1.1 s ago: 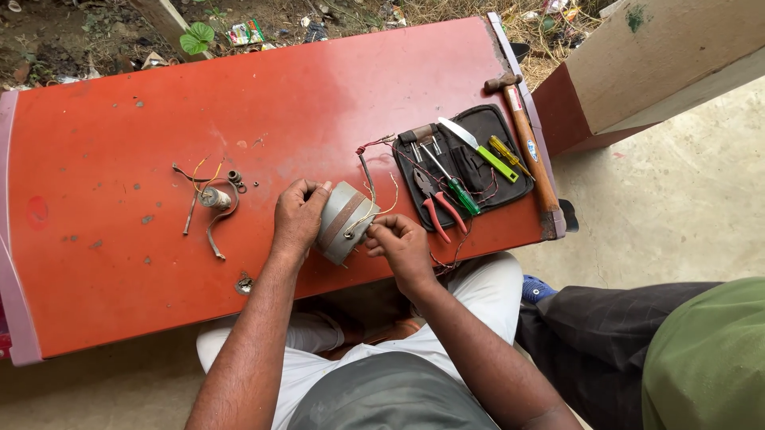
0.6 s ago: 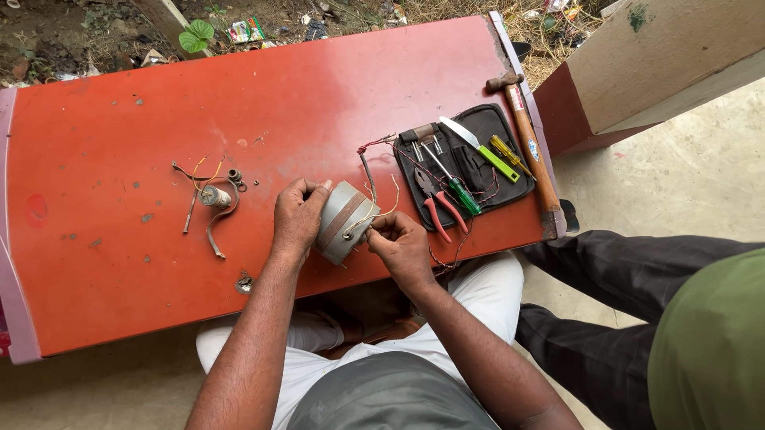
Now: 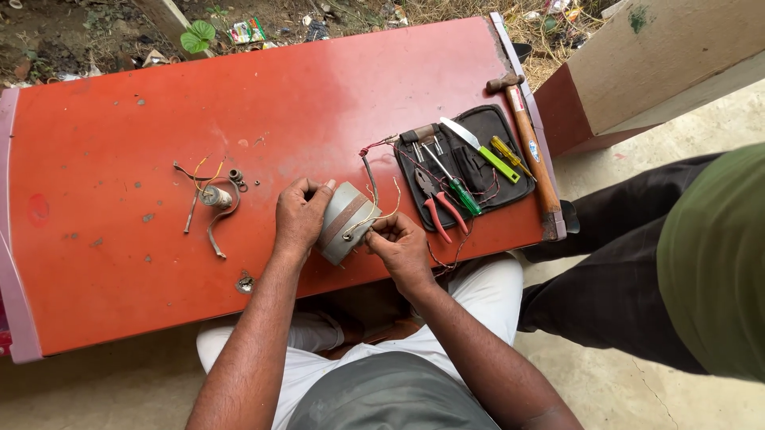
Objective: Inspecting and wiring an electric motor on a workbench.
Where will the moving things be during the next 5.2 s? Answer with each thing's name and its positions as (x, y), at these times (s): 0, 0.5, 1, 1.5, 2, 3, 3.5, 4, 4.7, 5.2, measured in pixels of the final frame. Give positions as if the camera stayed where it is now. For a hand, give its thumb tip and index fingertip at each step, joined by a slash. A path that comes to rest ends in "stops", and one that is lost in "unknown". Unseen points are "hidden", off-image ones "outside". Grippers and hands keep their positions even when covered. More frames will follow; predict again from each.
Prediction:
right hand: (369, 232)/(372, 231) (371, 232)/(371, 237) (370, 232)/(374, 231) (371, 234)/(374, 231) (372, 231)/(377, 229) (383, 226)/(375, 238) (382, 229)/(372, 242) stops

